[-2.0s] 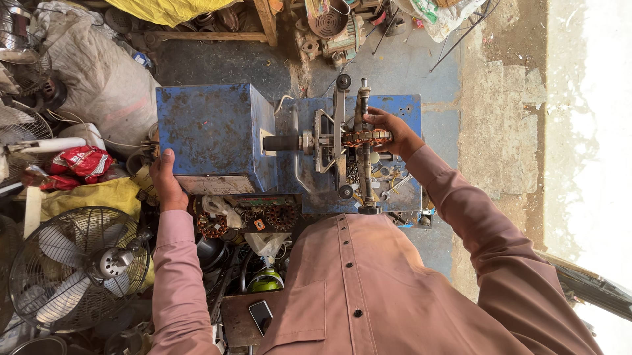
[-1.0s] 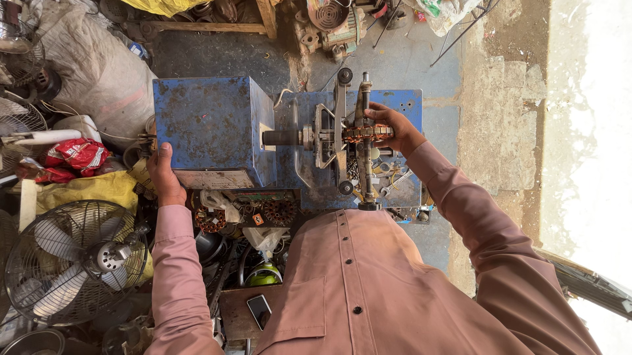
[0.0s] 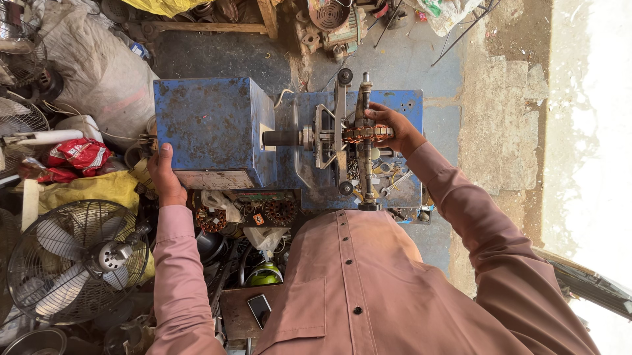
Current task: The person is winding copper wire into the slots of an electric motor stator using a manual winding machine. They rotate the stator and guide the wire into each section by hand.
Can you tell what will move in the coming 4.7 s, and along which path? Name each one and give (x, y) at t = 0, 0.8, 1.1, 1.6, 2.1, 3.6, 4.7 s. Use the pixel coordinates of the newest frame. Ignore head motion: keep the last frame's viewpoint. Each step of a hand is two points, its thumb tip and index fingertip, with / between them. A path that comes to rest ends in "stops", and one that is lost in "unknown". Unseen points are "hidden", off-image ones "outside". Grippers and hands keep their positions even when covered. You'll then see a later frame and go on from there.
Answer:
copper-wound motor stator: (367, 133) (368, 135) (368, 135) (368, 135) (369, 134) (381, 132) (394, 132)
left hand: (165, 146)/(173, 142) (166, 147)/(173, 144) (166, 147)/(173, 144) (166, 147)/(172, 144) (165, 146)/(173, 144) (228, 155)/(224, 160) (368, 135)/(366, 143)
right hand: (367, 111)/(366, 105) (367, 110)/(366, 104) (367, 111)/(366, 105) (367, 110)/(367, 104) (367, 111)/(366, 105) (377, 141)/(400, 117) (389, 154)/(391, 139)

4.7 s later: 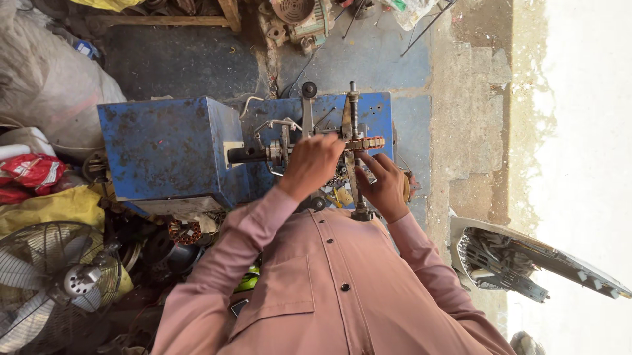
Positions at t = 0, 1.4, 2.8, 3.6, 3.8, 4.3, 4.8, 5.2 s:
copper-wound motor stator: (361, 144) (364, 140) (338, 142) (349, 141) (348, 141) stops
left hand: (336, 148)/(334, 156) (336, 112)/(334, 116) (270, 184)/(264, 162) (97, 180)/(98, 181) (106, 213)/(84, 226) (263, 201)/(266, 203) (268, 201)/(267, 199) (268, 205)/(268, 201)
right hand: (358, 167)/(358, 153) (366, 147)/(372, 144) (342, 138)/(344, 129) (346, 107)/(341, 110) (341, 115)/(343, 105) stops

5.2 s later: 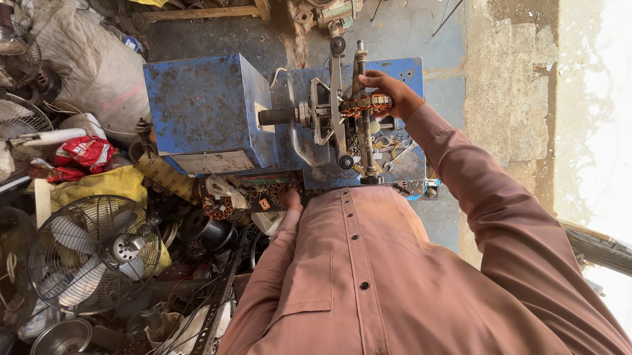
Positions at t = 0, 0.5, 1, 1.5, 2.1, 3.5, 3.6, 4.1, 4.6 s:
left hand: (292, 180)/(292, 176) (295, 181)/(295, 177) (155, 156)/(152, 154) (168, 133)/(166, 124) stops

